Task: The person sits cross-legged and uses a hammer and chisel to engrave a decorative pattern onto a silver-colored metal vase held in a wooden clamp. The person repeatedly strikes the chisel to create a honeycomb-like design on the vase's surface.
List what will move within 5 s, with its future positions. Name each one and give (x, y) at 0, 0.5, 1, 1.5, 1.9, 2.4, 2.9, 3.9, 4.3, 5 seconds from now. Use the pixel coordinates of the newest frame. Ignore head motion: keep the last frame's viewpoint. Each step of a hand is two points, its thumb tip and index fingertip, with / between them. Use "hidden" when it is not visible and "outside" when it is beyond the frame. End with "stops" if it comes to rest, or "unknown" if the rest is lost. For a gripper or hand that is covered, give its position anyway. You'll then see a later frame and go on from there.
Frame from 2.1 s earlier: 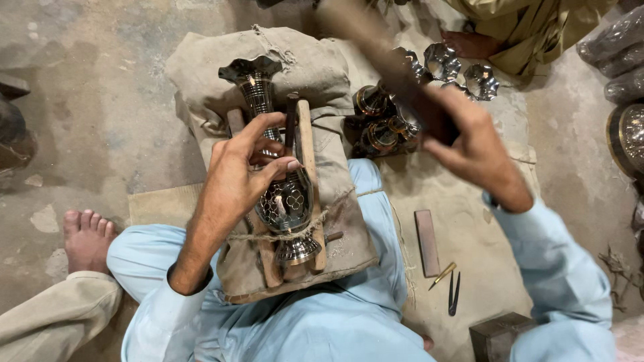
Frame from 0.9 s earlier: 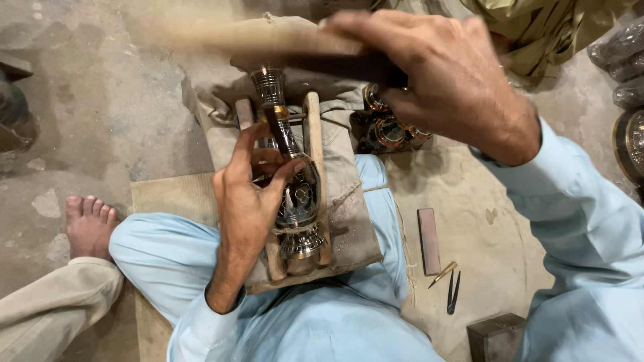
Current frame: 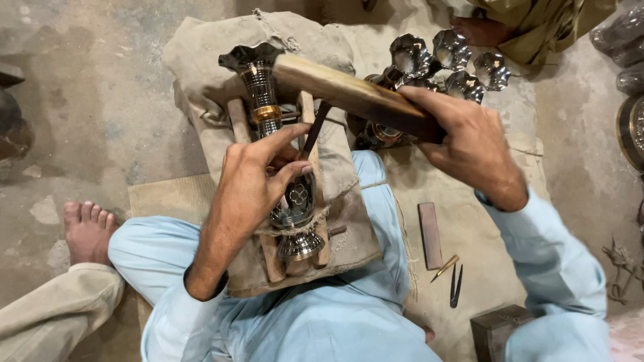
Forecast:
flat wooden mallet stick: (377, 104) (407, 154) (402, 164) (421, 127) (397, 110) (389, 97) (370, 79) (366, 86) (409, 97) (447, 169)
dark metal chisel: (314, 133) (336, 163) (324, 144) (311, 130) (309, 129) (301, 128) (281, 127) (284, 138) (304, 143) (331, 165)
left hand: (311, 166)/(307, 123) (320, 179)/(342, 145) (313, 165)/(333, 134) (305, 164)/(307, 118) (306, 164)/(305, 118) (300, 161)/(295, 118) (290, 159)/(273, 118) (293, 165)/(275, 130) (294, 171)/(296, 133) (308, 184)/(332, 153)
right hand: (418, 135)/(405, 87) (414, 183)/(422, 160) (407, 194)/(412, 173) (429, 164)/(425, 119) (435, 139)/(420, 86) (433, 124)/(405, 68) (420, 93)/(380, 38) (413, 103)/(373, 49) (422, 133)/(407, 75) (424, 186)/(435, 156)

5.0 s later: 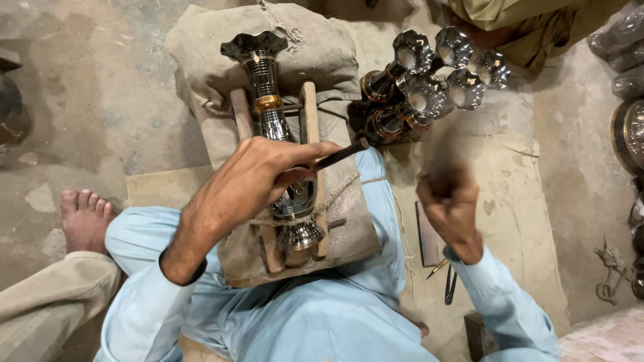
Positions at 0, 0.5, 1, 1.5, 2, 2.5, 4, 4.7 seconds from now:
flat wooden mallet stick: (448, 166) (407, 158) (442, 86) (433, 78) (433, 86) (423, 86) (327, 39) (427, 101)
dark metal chisel: (332, 159) (310, 129) (313, 130) (315, 130) (311, 129) (302, 127) (269, 151) (308, 142)
left hand: (308, 178)/(334, 146) (303, 160)/(311, 116) (301, 162)/(310, 116) (305, 162)/(312, 117) (302, 162)/(306, 116) (298, 161)/(293, 118) (285, 167)/(257, 137) (300, 172)/(301, 132)
right hand: (424, 183)/(436, 153) (415, 191)/(420, 151) (440, 152)/(447, 103) (430, 148)/(425, 88) (428, 138)/(422, 80) (429, 122)/(414, 60) (384, 81)/(341, 33) (426, 129)/(414, 93)

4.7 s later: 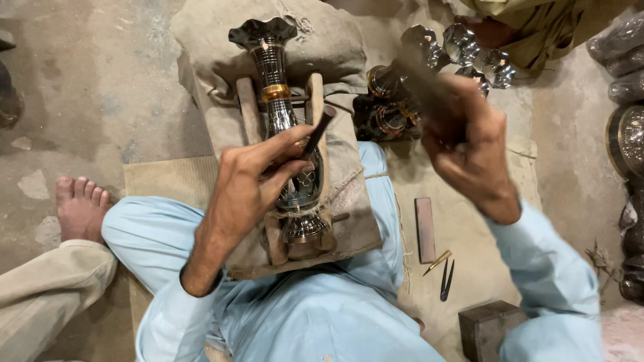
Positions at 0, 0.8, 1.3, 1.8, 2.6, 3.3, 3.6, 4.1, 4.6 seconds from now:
flat wooden mallet stick: (435, 99) (414, 183) (400, 146) (426, 39) (371, 18) (251, 103) (208, 149) (238, 136) (324, 60)
dark metal chisel: (316, 135) (346, 178) (290, 125) (292, 129) (267, 133) (239, 164) (252, 172) (251, 167) (280, 140)
left hand: (306, 165)/(309, 124) (302, 169)/(344, 161) (291, 158)/(285, 111) (292, 158)/(285, 116) (283, 156)/(257, 124) (273, 157)/(238, 144) (275, 162)/(242, 159) (278, 157)/(247, 143) (292, 158)/(273, 124)
right hand: (431, 127)/(423, 91) (418, 179)/(426, 165) (424, 159)/(406, 121) (449, 91)/(430, 34) (410, 53)/(359, 25) (289, 66)/(224, 56) (238, 116)/(219, 90) (285, 94)/(261, 73) (392, 85)/(361, 49)

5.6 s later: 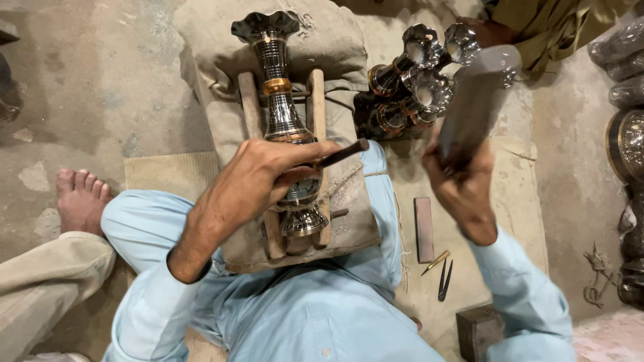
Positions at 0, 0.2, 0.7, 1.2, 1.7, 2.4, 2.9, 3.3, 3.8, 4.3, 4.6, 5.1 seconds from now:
flat wooden mallet stick: (468, 116) (454, 173) (399, 163) (403, 125) (394, 84) (407, 99) (383, 178) (399, 184) (408, 174) (396, 144) (380, 135) (312, 66)
dark metal chisel: (337, 157) (340, 164) (314, 149) (272, 138) (266, 138) (268, 140) (343, 159) (349, 174) (345, 169) (311, 147) (266, 141) (265, 144)
left hand: (311, 175)/(337, 141) (311, 179)/(341, 150) (303, 169)/(318, 135) (284, 164)/(265, 125) (283, 163)/(262, 131) (283, 161)/(260, 125) (315, 175)/(344, 150) (320, 179)/(353, 159) (309, 173)/(345, 159) (297, 169)/(312, 135) (286, 159)/(259, 128) (286, 162)/(254, 133)
right hand: (434, 156)/(434, 127) (430, 170)/(440, 151) (427, 190)/(424, 158) (424, 138)/(405, 97) (399, 89)/(353, 44) (421, 104)/(391, 53) (402, 190)/(393, 157) (402, 183)/(417, 178) (404, 185)/(416, 172) (416, 175)/(420, 148) (406, 146)/(393, 113) (385, 86)/(353, 39)

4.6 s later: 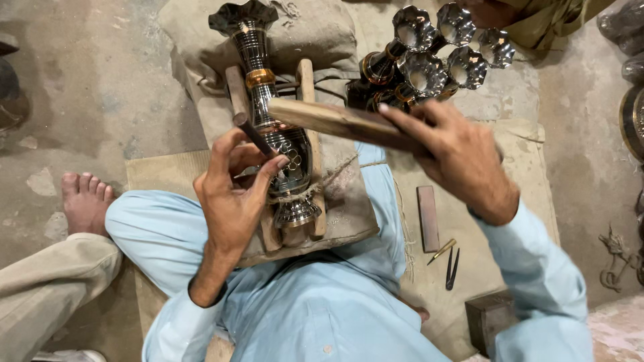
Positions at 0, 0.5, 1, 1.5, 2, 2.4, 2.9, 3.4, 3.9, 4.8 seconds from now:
flat wooden mallet stick: (377, 129) (292, 63) (355, 56) (407, 80) (403, 142) (418, 165) (383, 149) (331, 95) (299, 89) (292, 127)
dark metal chisel: (259, 141) (258, 144) (282, 137) (311, 141) (330, 156) (341, 168) (266, 141) (237, 155) (237, 159) (247, 169)
left hand: (281, 158)/(250, 129) (281, 161)/(246, 134) (291, 163)/(276, 127) (299, 168)/(302, 129) (305, 178)/(325, 146) (300, 179)/(338, 154) (279, 167)/(258, 127) (267, 163)/(231, 137) (268, 158)/(225, 134) (272, 164)/(229, 149)
right hand: (406, 139)/(389, 106) (370, 79)/(332, 32) (410, 103)/(383, 52) (420, 145)/(413, 111) (418, 171)/(422, 146) (414, 188)/(422, 169) (406, 180)/(404, 142) (371, 108)/(340, 63) (319, 95)/(247, 51) (337, 119)/(264, 87)

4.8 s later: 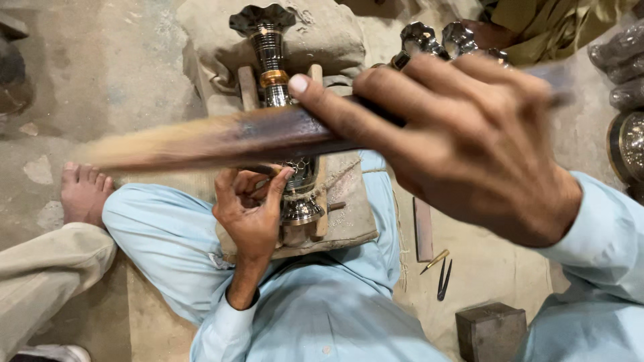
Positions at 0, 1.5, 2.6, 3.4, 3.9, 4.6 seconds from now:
flat wooden mallet stick: (327, 126) (412, 128) (445, 120) (462, 88) (438, 76) (382, 15)
dark metal chisel: (264, 169) (233, 147) (335, 138) (334, 126) (296, 111) (268, 118)
left hand: (287, 165)/(248, 149) (253, 170)/(231, 130) (316, 159)/(341, 128) (314, 150)/(331, 111) (300, 139)/(290, 96) (296, 137)/(263, 110)
right hand: (367, 121)/(308, 86) (368, 185)/(378, 148) (459, 144)/(474, 105) (471, 127)/(475, 78) (480, 109)/(460, 49) (442, 18)/outside

